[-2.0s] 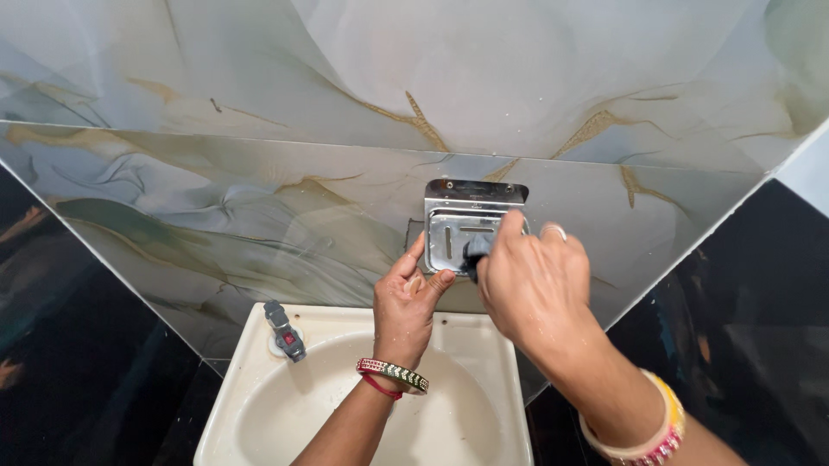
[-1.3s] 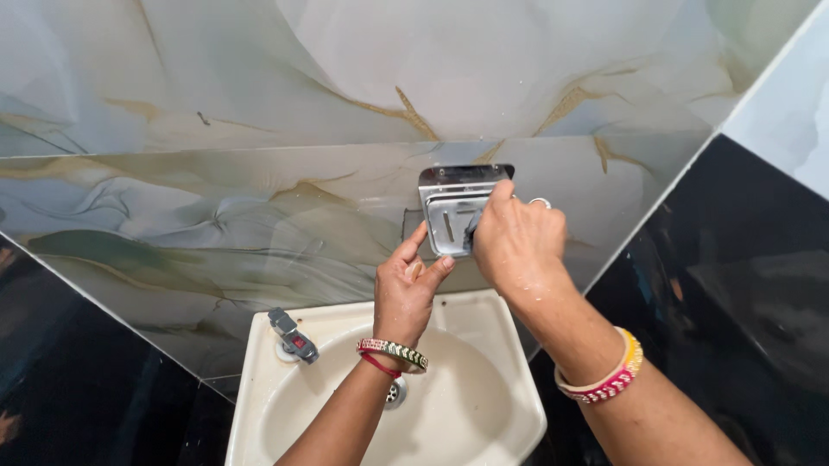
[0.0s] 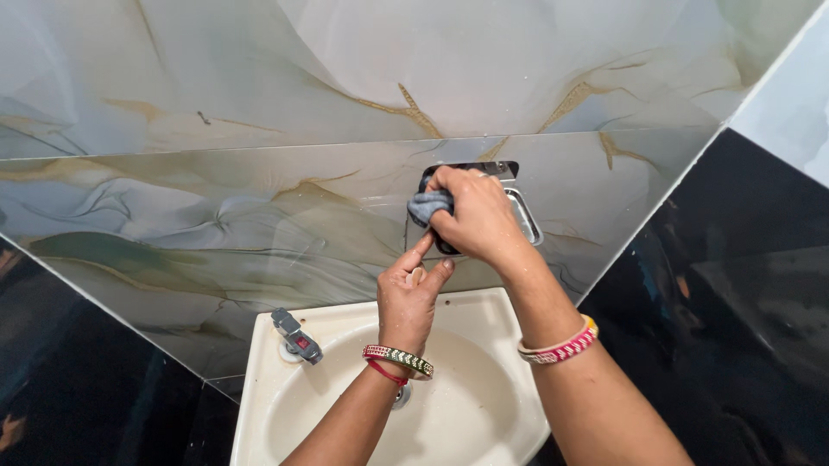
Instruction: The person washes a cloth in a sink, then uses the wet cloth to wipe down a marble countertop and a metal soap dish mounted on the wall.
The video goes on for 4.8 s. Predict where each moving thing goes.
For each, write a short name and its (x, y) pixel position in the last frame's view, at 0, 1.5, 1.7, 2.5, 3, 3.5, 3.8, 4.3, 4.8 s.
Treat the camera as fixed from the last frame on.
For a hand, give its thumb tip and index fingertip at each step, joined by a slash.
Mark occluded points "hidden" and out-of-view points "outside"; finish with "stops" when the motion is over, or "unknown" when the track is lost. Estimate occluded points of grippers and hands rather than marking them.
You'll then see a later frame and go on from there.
black and gray cloth: (434, 215) (452, 227) (458, 233) (462, 235) (448, 214) (442, 222) (451, 233) (475, 237) (490, 168)
right hand: (437, 210)/(435, 192) (480, 242)/(452, 228) (501, 235)/(462, 235) (472, 225)/(446, 225) (457, 220)/(449, 193) (456, 212)/(445, 197) (473, 238)/(452, 228) (503, 233)/(476, 223) (515, 130)/(523, 110)

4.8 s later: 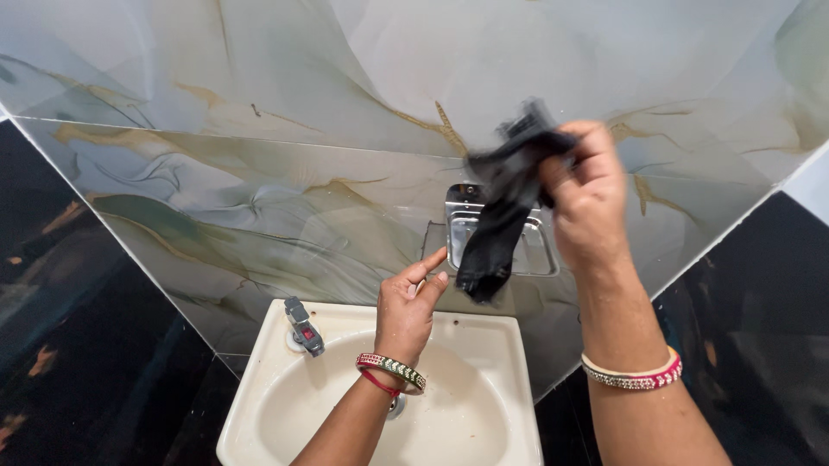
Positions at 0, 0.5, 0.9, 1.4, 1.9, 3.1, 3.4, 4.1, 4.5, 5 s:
black and gray cloth: (508, 194) (481, 231) (479, 260) (432, 243) (374, 273) (355, 342) (366, 341) (494, 272) (494, 288) (487, 310)
left hand: (445, 276)/(447, 249) (447, 268)/(444, 244) (449, 273)/(441, 244) (359, 260)/(391, 258) (346, 303)/(379, 303) (335, 313)/(332, 299) (338, 330)/(354, 309) (479, 190)/(490, 173) (430, 256)/(435, 246) (472, 307)/(473, 281)
right hand: (537, 161)/(548, 142) (480, 230)/(489, 209) (490, 293)/(484, 246) (451, 187)/(459, 175) (391, 193)/(394, 156) (380, 336)/(401, 300) (401, 333)/(409, 318) (501, 232)/(522, 210) (487, 250)/(506, 223) (459, 244)/(452, 229)

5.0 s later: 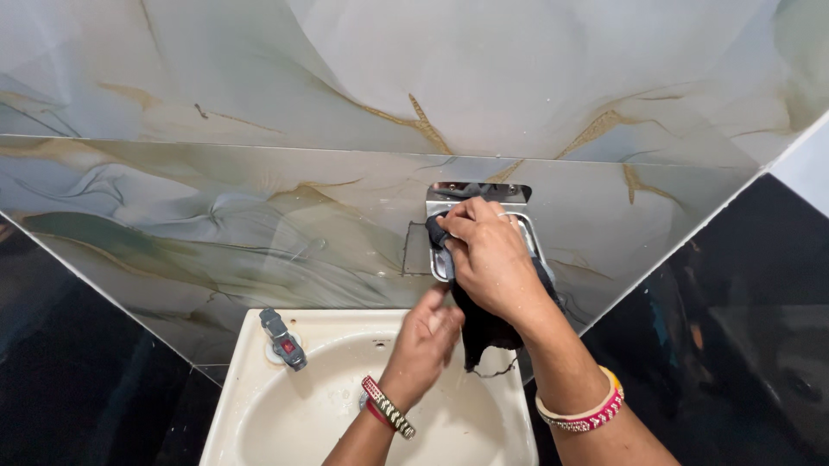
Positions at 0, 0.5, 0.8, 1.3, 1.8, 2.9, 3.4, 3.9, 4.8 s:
black and gray cloth: (482, 311) (451, 279) (452, 277) (539, 313) (543, 263) (470, 309) (566, 319) (474, 286) (499, 318)
left hand: (465, 306)/(465, 276) (502, 333)/(501, 313) (519, 335)/(517, 326) (549, 345)/(550, 342) (548, 319)/(543, 310) (527, 326)/(517, 334) (564, 353)/(564, 344) (520, 317)/(519, 333) (505, 354)/(508, 354)
right hand: (448, 242)/(441, 225) (448, 280)/(446, 262) (456, 291)/(451, 267) (544, 284)/(526, 261) (537, 198)/(577, 177) (434, 284)/(426, 269) (539, 272)/(528, 257) (451, 245)/(449, 229) (521, 252)/(540, 252)

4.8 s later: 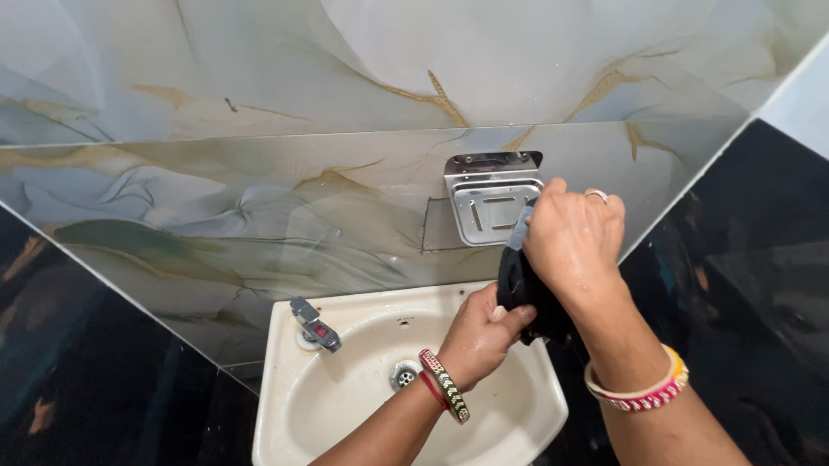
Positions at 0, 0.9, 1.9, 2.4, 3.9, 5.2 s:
black and gray cloth: (522, 278) (520, 265) (469, 281) (506, 264) (517, 302) (508, 282)
left hand: (532, 310)/(534, 309) (488, 278)/(497, 253) (440, 307)/(448, 284) (494, 307)/(508, 252) (462, 335)/(471, 310) (511, 294)/(519, 290)
right hand: (535, 216)/(553, 213) (563, 238)/(546, 224) (501, 274)/(488, 256) (546, 249)/(537, 229) (572, 263)/(543, 248) (467, 244)/(475, 236)

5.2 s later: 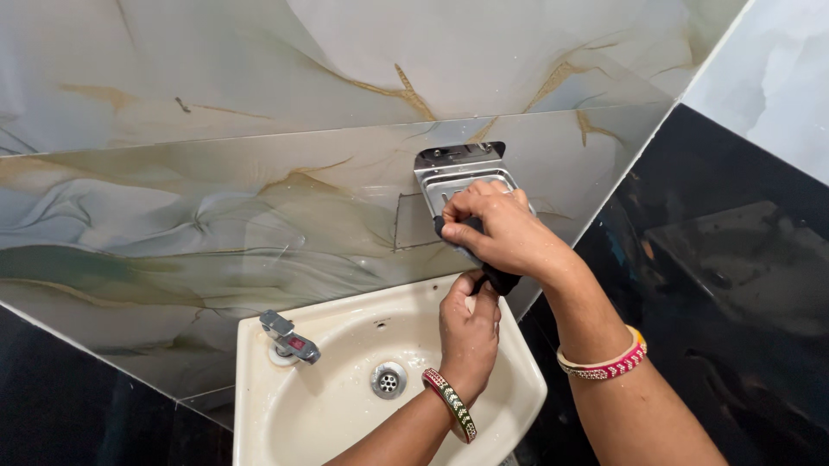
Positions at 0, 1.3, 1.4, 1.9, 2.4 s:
black and gray cloth: (490, 268) (516, 192) (479, 218) (523, 234) (555, 282)
left hand: (494, 279)/(500, 275) (526, 254)/(529, 241) (508, 251)/(513, 244) (532, 254)/(535, 249) (553, 278)/(560, 271)
right hand: (447, 234)/(454, 226) (508, 165)/(515, 145) (441, 199)/(434, 182) (499, 182)/(504, 175) (539, 210)/(539, 202)

